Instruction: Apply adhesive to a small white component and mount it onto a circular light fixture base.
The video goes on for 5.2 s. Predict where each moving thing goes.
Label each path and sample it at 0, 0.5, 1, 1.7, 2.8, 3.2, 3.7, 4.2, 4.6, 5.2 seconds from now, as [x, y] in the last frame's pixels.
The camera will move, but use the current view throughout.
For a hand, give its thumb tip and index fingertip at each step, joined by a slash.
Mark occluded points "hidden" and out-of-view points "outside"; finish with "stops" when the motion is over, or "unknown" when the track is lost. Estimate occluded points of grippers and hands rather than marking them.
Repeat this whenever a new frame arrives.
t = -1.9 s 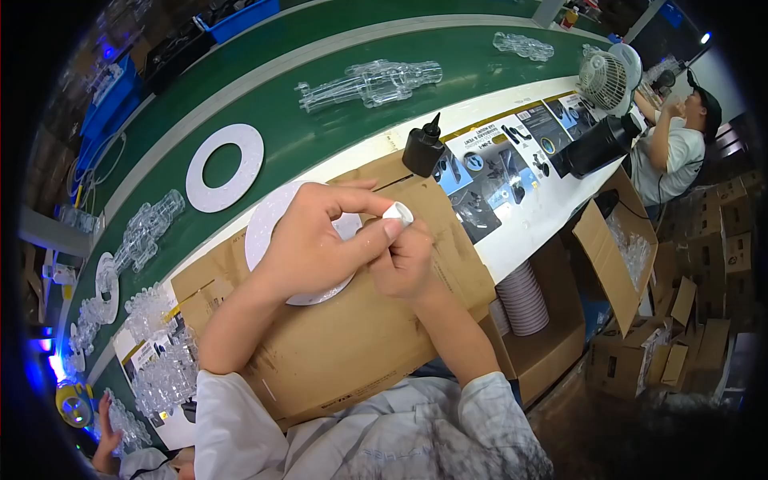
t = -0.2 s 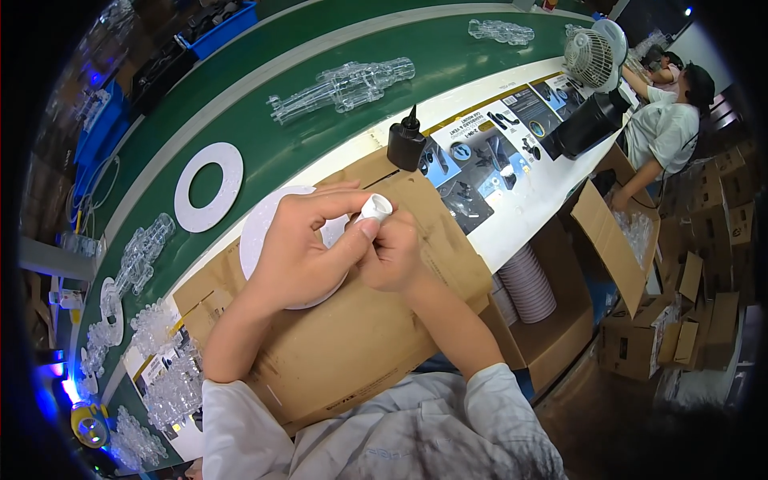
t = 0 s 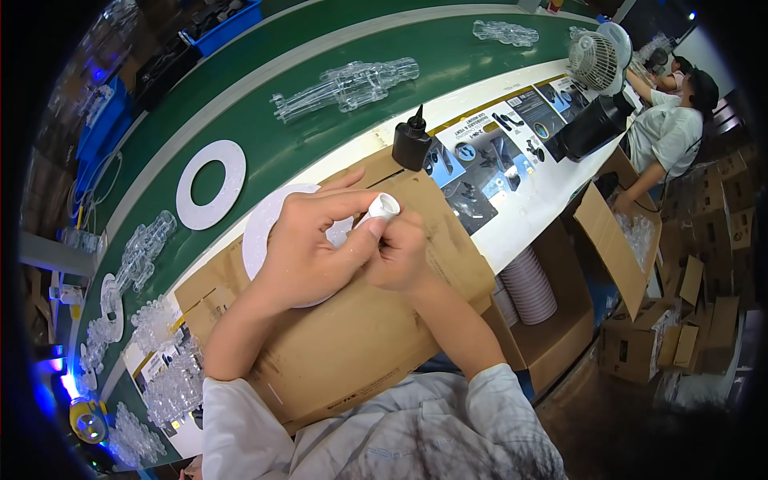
small white plastic tube component: [382, 209] [382, 210] [387, 210] [390, 205] [394, 206] [392, 206] [393, 199] stops
left hand: [378, 221]/[393, 204] [381, 222]/[393, 206] [381, 224]/[395, 206] [387, 216]/[396, 204] [392, 214]/[404, 204] [387, 213]/[403, 203] [391, 208]/[401, 197] stops
right hand: [347, 230]/[353, 233] [346, 232]/[353, 230] [350, 229]/[359, 236] [346, 221]/[360, 226] [353, 219]/[365, 229] [351, 222]/[361, 229] [356, 217]/[363, 228] stops

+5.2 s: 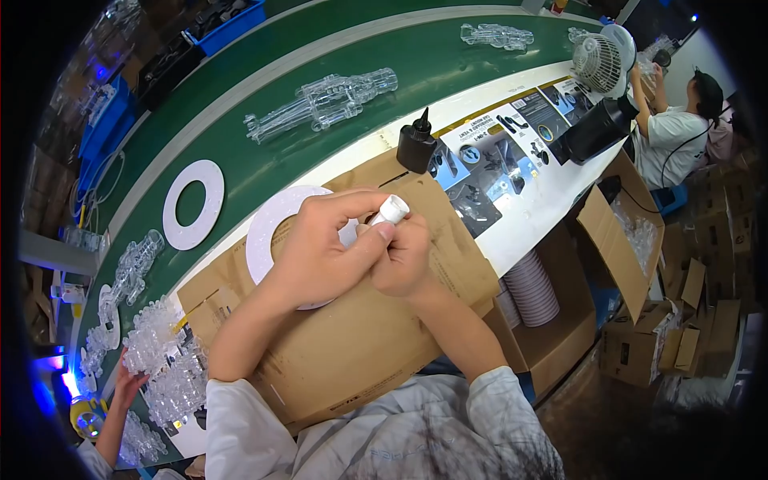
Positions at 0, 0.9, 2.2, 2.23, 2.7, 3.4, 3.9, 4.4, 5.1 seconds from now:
small white plastic tube component: [391, 211] [388, 210] [389, 201] [390, 202] [392, 201] [397, 200] [400, 198] [395, 197] [393, 189]
left hand: [386, 226]/[394, 212] [387, 221]/[395, 211] [385, 210]/[396, 206] [386, 209]/[397, 205] [391, 211]/[403, 206] [394, 210]/[406, 206] [398, 208]/[408, 204] [395, 208]/[403, 207] [383, 183]/[413, 184]
right hand: [354, 232]/[360, 243] [353, 231]/[366, 239] [358, 226]/[367, 233] [358, 226]/[366, 233] [362, 222]/[367, 232] [369, 223]/[375, 237] [370, 218]/[379, 234] [369, 222]/[378, 233] [379, 209]/[372, 210]

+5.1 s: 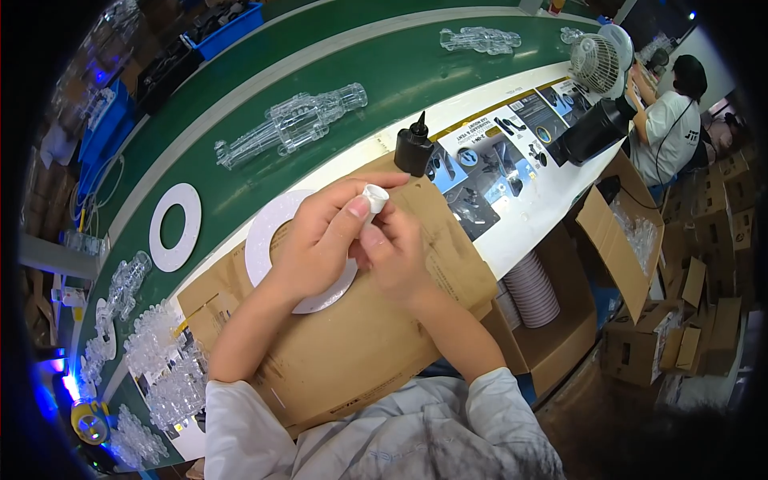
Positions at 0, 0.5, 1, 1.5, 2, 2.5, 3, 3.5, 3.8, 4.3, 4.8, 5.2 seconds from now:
left hand: [362, 195]/[393, 195] [367, 202]/[405, 197] [367, 211]/[399, 219] [368, 220]/[394, 218] [369, 222]/[394, 219] [372, 225]/[385, 225] [367, 229]/[381, 222] [367, 223]/[380, 228] [366, 222]/[382, 219] [368, 219]/[380, 224] [366, 212]/[382, 216] [371, 207]/[382, 215]
right hand: [360, 221]/[353, 221] [363, 228]/[356, 237] [355, 237]/[352, 237] [356, 237]/[345, 215] [354, 235]/[343, 222] [350, 238]/[342, 219] [349, 236]/[338, 216] [344, 235]/[339, 218] [346, 232]/[341, 221] [344, 231]/[342, 215] [355, 225]/[347, 218] [352, 222]/[346, 215]

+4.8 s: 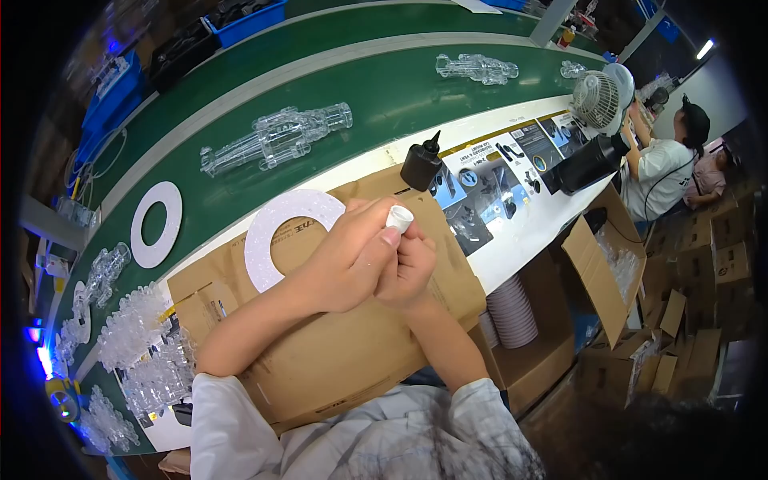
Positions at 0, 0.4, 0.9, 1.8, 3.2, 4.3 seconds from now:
right hand: [375, 241]/[368, 234] [372, 238]/[367, 231] [371, 236]/[371, 238] [370, 238]/[372, 241] [357, 232]/[363, 235] [364, 236]/[368, 237]

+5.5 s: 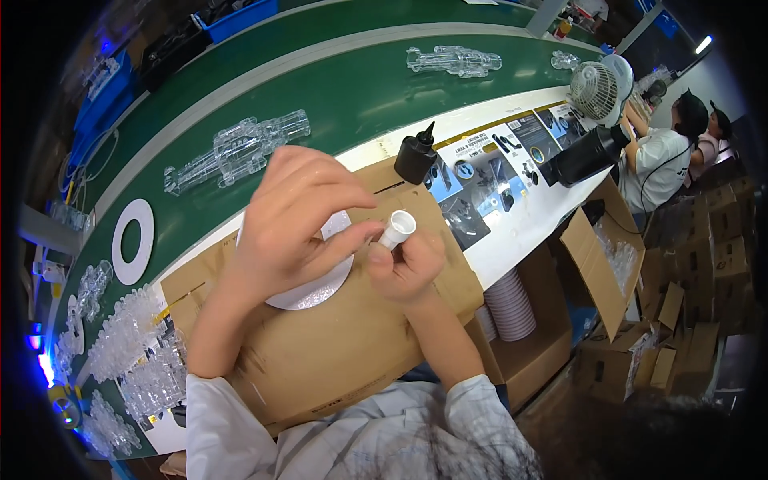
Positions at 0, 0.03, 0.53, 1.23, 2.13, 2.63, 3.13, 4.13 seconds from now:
small white plastic tube component: [396, 229] [396, 229] [386, 230] [388, 223] [383, 222] [385, 223] [380, 229] [385, 229]
left hand: [375, 230]/[370, 193] [373, 231]/[364, 195] [369, 238]/[373, 216] [363, 226]/[369, 209] [351, 219]/[355, 202] [359, 223]/[362, 206] [355, 223]/[358, 218] [357, 223]/[360, 216]
right hand: [368, 240]/[381, 242] [366, 240]/[380, 239] [361, 230]/[369, 229] [358, 221]/[369, 221] [357, 227]/[372, 238] [368, 237]/[369, 243] [365, 244]/[362, 241] [382, 248]/[366, 253]

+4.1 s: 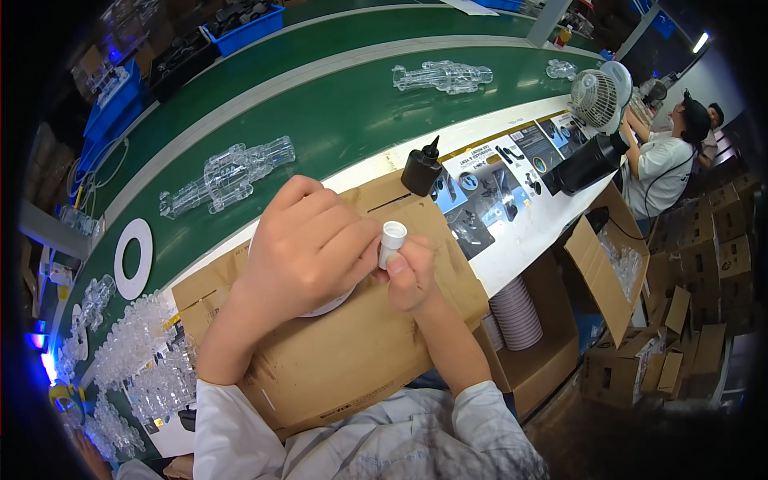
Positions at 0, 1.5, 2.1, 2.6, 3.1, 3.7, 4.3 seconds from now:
small white plastic tube component: [391, 241] [392, 225] [382, 230] [392, 228] [387, 227] [393, 228] [412, 227]
left hand: [366, 236]/[367, 229] [354, 221]/[356, 215] [358, 230]/[358, 227] [361, 225]/[360, 225] [365, 227]/[363, 228] [368, 233]/[366, 233] [371, 237]/[373, 240]
right hand: [389, 258]/[374, 264] [391, 233]/[383, 260] [376, 247]/[372, 254] [392, 239]/[383, 266] [381, 245]/[376, 262] [388, 242]/[379, 263] [417, 235]/[406, 270]

